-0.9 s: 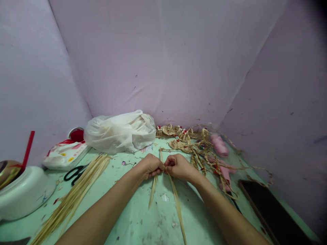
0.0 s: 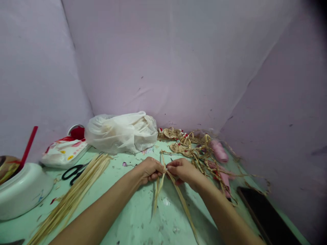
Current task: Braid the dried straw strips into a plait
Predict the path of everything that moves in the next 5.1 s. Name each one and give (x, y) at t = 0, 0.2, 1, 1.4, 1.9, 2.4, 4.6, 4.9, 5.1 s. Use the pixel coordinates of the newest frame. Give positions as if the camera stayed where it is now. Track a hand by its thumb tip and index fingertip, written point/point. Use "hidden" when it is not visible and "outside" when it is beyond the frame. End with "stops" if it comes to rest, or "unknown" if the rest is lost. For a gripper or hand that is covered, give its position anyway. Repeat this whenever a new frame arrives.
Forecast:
partly braided straw plait: (165, 169) (164, 171) (170, 178) (166, 174) (164, 174) (162, 177) stops
right hand: (168, 170)/(167, 173) (166, 174)/(167, 177) (167, 176)/(167, 178) (166, 175)/(166, 176) (168, 175)/(170, 182) (167, 171)/(168, 174) (162, 176)/(165, 179) stops

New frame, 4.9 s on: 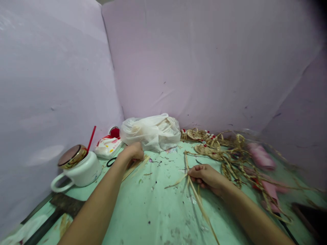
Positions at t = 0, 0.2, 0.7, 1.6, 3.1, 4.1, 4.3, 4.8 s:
dried straw strip: (132, 169) (132, 168) (169, 184) (171, 194) (189, 205) (186, 204) stops

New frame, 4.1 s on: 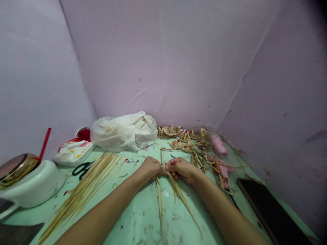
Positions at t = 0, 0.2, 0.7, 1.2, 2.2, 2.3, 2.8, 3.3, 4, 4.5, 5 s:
left hand: (165, 172)/(164, 172) (164, 170)/(163, 172) (163, 171)/(163, 172) (163, 171)/(160, 170) (162, 169)/(158, 169) (162, 170)/(159, 170) (163, 171)/(157, 171) (165, 172)/(160, 173) (162, 170)/(157, 171) (157, 172)/(156, 172) unknown
right hand: (166, 170)/(167, 171) (166, 169)/(167, 171) (166, 170)/(167, 171) (168, 171)/(167, 172) (168, 163)/(166, 163) (165, 165)/(162, 166) (174, 186)/(173, 188) (177, 203)/(178, 199) (165, 167)/(163, 166) (160, 170)/(161, 172) (164, 172)/(162, 170)

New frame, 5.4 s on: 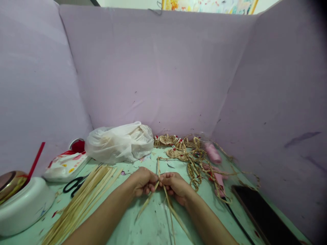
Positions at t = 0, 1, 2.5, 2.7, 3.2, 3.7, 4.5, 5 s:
dried straw strip: hidden hidden hidden (107, 194) (131, 206) (133, 208) (164, 216) (184, 220)
right hand: (160, 181)/(160, 182) (161, 189)/(159, 194) (157, 179)/(162, 187) (157, 179)/(161, 187) (158, 180)/(161, 186) stops

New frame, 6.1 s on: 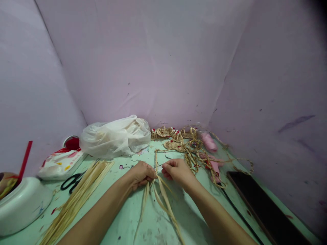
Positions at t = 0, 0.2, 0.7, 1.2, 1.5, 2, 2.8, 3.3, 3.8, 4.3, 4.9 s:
left hand: (157, 177)/(152, 177) (155, 177)/(153, 177) (152, 180)/(150, 184) (158, 183)/(154, 187) (157, 176)/(157, 180) (157, 179)/(155, 180) (159, 180)/(156, 182) (159, 179)/(156, 180) (157, 181)/(156, 181) stops
right hand: (161, 167)/(160, 172) (155, 174)/(154, 178) (156, 177)/(156, 179) (157, 178)/(158, 178) (156, 177)/(158, 176) (164, 182)/(165, 181) (172, 197)/(169, 191) (168, 192)/(166, 186) (162, 179)/(166, 182) (160, 183)/(157, 187) (161, 179)/(160, 183)

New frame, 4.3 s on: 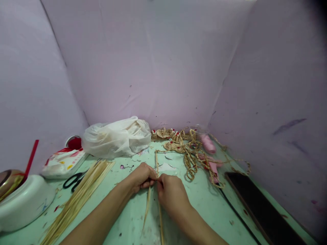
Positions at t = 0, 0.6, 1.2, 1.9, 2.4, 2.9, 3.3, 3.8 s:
left hand: (156, 179)/(155, 181) (156, 179)/(154, 180) (156, 179)/(155, 179) (154, 184)/(153, 186) (155, 171)/(155, 177) (158, 183)/(158, 184) (157, 182)/(156, 182) (160, 183)/(155, 184)
right hand: (161, 183)/(158, 187) (161, 179)/(161, 183) (157, 177)/(156, 177) (160, 181)/(160, 181) (160, 181)/(161, 182) (162, 182)/(161, 183) (161, 185)/(161, 189) (165, 174)/(163, 173)

